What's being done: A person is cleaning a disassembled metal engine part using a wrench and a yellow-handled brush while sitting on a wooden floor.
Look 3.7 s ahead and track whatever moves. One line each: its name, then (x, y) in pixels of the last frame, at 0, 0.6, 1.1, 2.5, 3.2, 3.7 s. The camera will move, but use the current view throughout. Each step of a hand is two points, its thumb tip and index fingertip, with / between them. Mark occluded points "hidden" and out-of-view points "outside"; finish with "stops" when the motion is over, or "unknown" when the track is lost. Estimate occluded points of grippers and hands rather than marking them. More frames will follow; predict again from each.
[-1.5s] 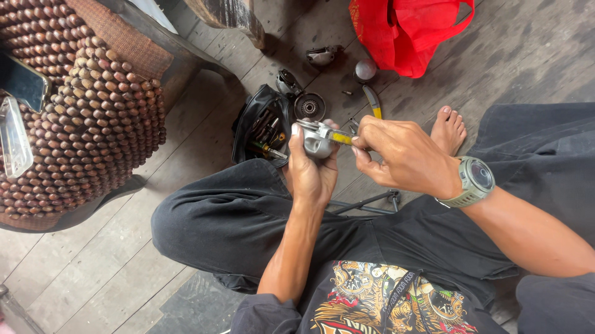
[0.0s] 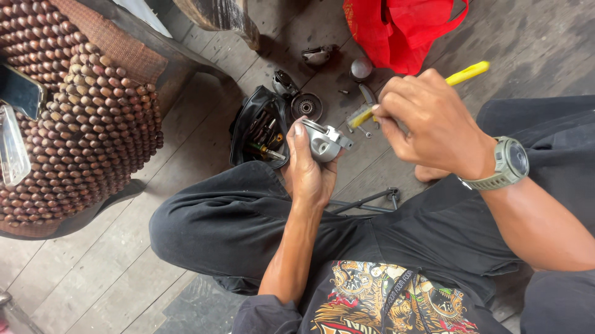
silver metal engine part: (324, 141) (319, 139) (324, 138) (304, 137) stops
yellow-handled brush: (418, 95) (406, 107) (400, 102) (353, 117) stops
small metal pin: hidden hidden hidden hidden (350, 112) (349, 135)
left hand: (295, 127)/(303, 117) (296, 128)/(300, 119) (302, 125)/(308, 120) (278, 124)/(298, 124) (285, 129)/(285, 117) (292, 133)/(276, 115)
right hand: (378, 113)/(387, 121) (370, 126)/(378, 130) (368, 119)/(374, 122) (349, 136)/(354, 131) (355, 114)/(360, 106) (352, 136)/(350, 133)

